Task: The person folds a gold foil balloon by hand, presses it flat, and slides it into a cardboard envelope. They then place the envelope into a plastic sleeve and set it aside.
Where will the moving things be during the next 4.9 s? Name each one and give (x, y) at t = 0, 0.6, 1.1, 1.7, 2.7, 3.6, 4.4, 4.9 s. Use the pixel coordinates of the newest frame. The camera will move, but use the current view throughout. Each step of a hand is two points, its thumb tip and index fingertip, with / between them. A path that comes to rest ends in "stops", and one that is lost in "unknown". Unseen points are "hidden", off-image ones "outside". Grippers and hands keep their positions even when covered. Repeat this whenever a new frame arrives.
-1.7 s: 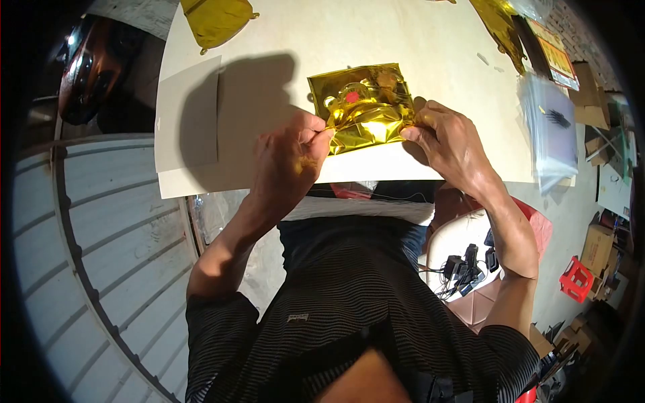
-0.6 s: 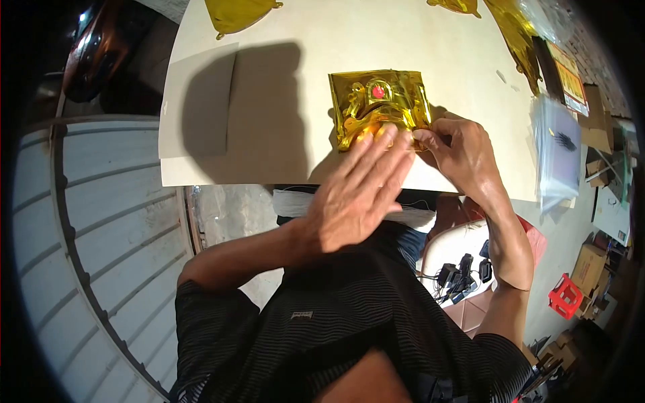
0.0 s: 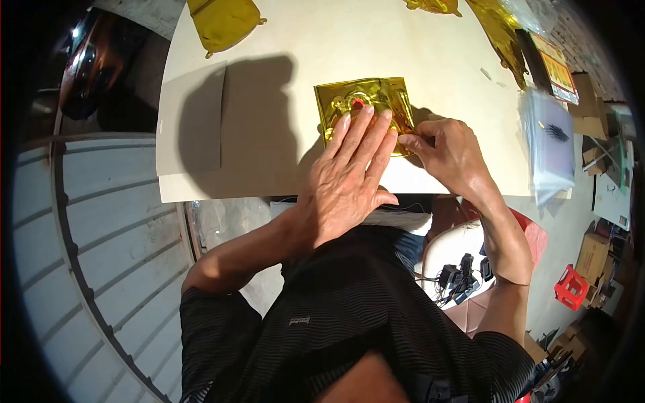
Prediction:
left hand: (390, 206)/(390, 133) (389, 189)/(393, 118) (395, 185)/(396, 123) (390, 180)/(390, 117) (348, 130)/(366, 116) (342, 129)/(364, 119) (366, 220)/(380, 140) (373, 215)/(378, 142)
right hand: (405, 139)/(419, 141) (405, 125)/(423, 132) (425, 113)/(430, 120) (379, 214)/(394, 139) (362, 221)/(366, 145) (370, 192)/(398, 124) (370, 193)/(394, 121) (373, 193)/(391, 123)

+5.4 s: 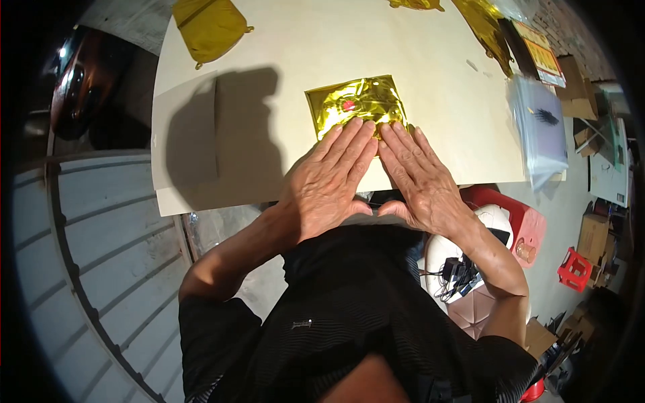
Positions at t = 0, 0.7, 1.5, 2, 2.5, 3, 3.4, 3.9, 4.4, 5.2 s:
folded gold foil balloon: (357, 115) (359, 116) (356, 113) (393, 95) (396, 118) (398, 123) (412, 120) (405, 111) (390, 113) (452, 107)
cardboard backing card: (184, 132) (184, 132) (184, 132) (184, 132) (184, 132) (184, 132) (184, 132) (184, 132) (190, 130) (299, 97)
left hand: (370, 214)/(373, 140) (367, 216)/(374, 141) (376, 165)/(366, 143) (364, 70)/(360, 86) (373, 110)/(369, 107) (377, 131)/(368, 108) (368, 143)/(371, 113) (356, 142)/(360, 117) (167, 139)/(154, 135) (233, 79)/(239, 78)
right hand: (377, 214)/(382, 139) (405, 164)/(396, 146) (402, 150)/(402, 136) (469, 102)/(442, 77) (404, 121)/(398, 112) (402, 123)/(397, 108) (413, 119)/(411, 103) (406, 119)/(411, 103) (400, 118)/(404, 95) (466, 116)/(467, 97)

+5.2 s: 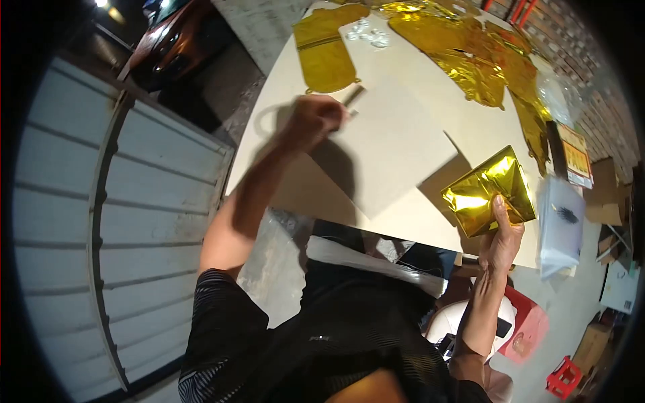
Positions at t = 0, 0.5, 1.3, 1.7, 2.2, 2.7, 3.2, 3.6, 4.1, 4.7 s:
folded gold foil balloon: (489, 191) (498, 201) (501, 202) (505, 202) (505, 200) (508, 201) (511, 203) stops
cardboard backing card: (383, 151) (439, 185) stops
small white ribbon coil: hidden hidden (402, 45) (459, 172) (460, 181) (464, 187) (462, 199) (474, 198) (475, 194) (487, 193)
left hand: (341, 117)/(344, 117) (381, 53)/(380, 43) (379, 46)/(381, 52) (433, 175)/(440, 172) (439, 170)/(446, 147) (440, 185)/(446, 177) (432, 204)/(437, 181) (440, 186)/(452, 183) (429, 183)/(453, 180) (441, 156)/(452, 147)
right hand: (497, 200)/(502, 185) (506, 205)/(511, 196) (508, 207)/(510, 199) (512, 206)/(513, 197) (513, 205)/(515, 193) (515, 207)/(516, 195) (519, 208)/(519, 197) stops

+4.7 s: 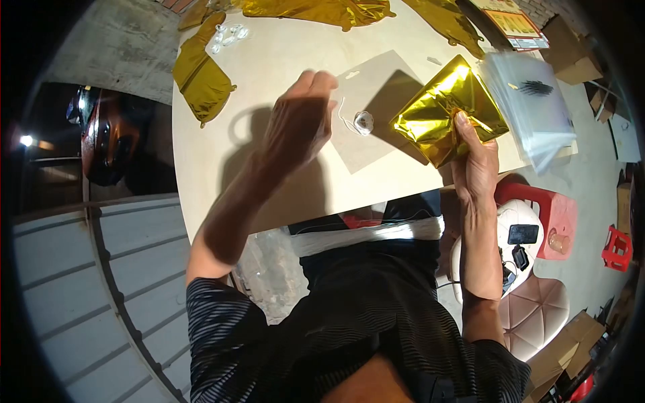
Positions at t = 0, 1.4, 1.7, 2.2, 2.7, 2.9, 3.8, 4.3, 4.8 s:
folded gold foil balloon: (450, 112) (431, 132) (420, 116) (432, 131) (397, 123) (397, 123) (401, 120) (404, 125) (406, 126)
cardboard backing card: (372, 112) (388, 118) (390, 125) (391, 127) (393, 125) (392, 125) (398, 121) (399, 123) (402, 127)
left hand: (334, 107)/(336, 92) (356, 118)/(336, 93) (358, 129)/(336, 111) (358, 112)/(334, 93) (353, 109)/(337, 102) (351, 105)/(338, 100) (382, 120)/(373, 108) (383, 127)/(380, 109) (386, 129)/(379, 113)
right hand: (460, 116)/(458, 101) (435, 131)/(436, 124) (424, 111)/(425, 103) (438, 125)/(438, 117) (397, 114)/(398, 113) (397, 114)/(399, 113) (404, 112)/(400, 113) (410, 113)/(405, 114) (423, 122)/(424, 122)

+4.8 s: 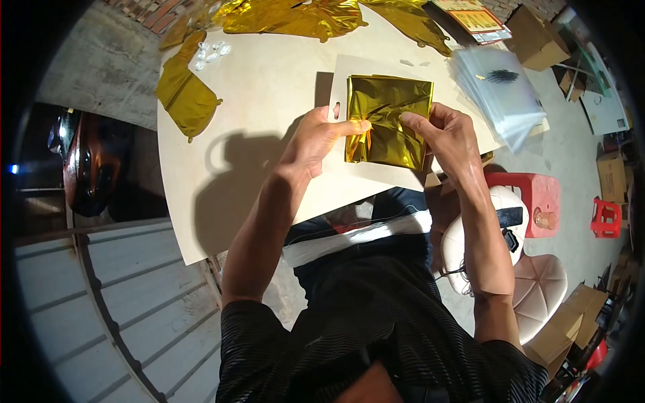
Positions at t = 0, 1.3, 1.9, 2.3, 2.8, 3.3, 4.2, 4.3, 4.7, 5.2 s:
folded gold foil balloon: (388, 122) (399, 131) (405, 137) (415, 151) (435, 157) (476, 196) stops
cardboard backing card: (384, 122) (396, 131) (403, 137) (413, 149) (436, 155) (476, 191) stops
left hand: (370, 126)/(361, 113) (381, 144)/(369, 118) (371, 151)/(382, 121) (379, 161)/(394, 133) (406, 159)/(424, 132) (504, 108)/(505, 92) (516, 116)/(510, 104) (514, 114)/(508, 103) (517, 115)/(514, 110) (520, 116)/(515, 113)
right hand: (403, 116)/(403, 117) (414, 140)/(412, 134) (419, 149)/(416, 137) (426, 159)/(422, 148) (440, 166)/(441, 153) (480, 203)/(482, 192) (483, 198)/(483, 190) (484, 198)/(482, 190) unknown

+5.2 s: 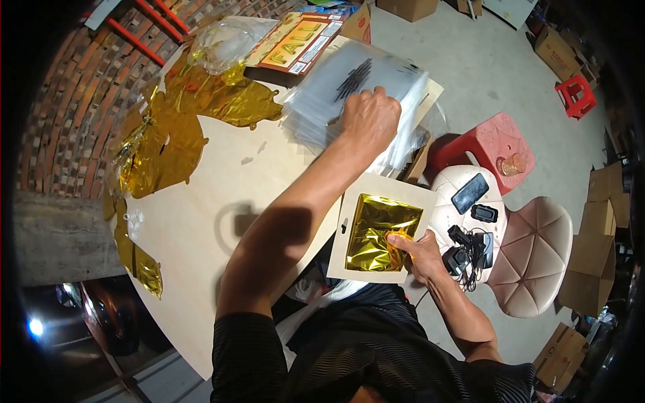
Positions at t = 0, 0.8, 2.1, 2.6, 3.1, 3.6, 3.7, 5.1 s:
folded gold foil balloon: (383, 234) (383, 244) (317, 260) (321, 259) (326, 254) (323, 257) (322, 258) (306, 264)
cardboard backing card: (381, 229) (381, 239) (314, 259) (318, 258) (323, 254) (320, 256) (319, 257) (303, 265)
clear plastic sleeve with printed text: (358, 91) (356, 93) (241, 241) (247, 236) (250, 230) (247, 239) (246, 236) (246, 228)
left hand: (388, 112)/(383, 113) (372, 101)/(375, 106) (258, 248)/(253, 244) (264, 227)/(260, 229) (275, 265)/(271, 248) (281, 278)/(277, 259) (282, 279)/(278, 256) (273, 279)/(275, 257)
right hand: (389, 237)/(389, 223) (389, 250)/(390, 234) (324, 267)/(329, 248) (326, 264)/(329, 246) (329, 263)/(335, 245) (323, 267)/(327, 248) (320, 268)/(324, 250) (327, 279)/(327, 283)

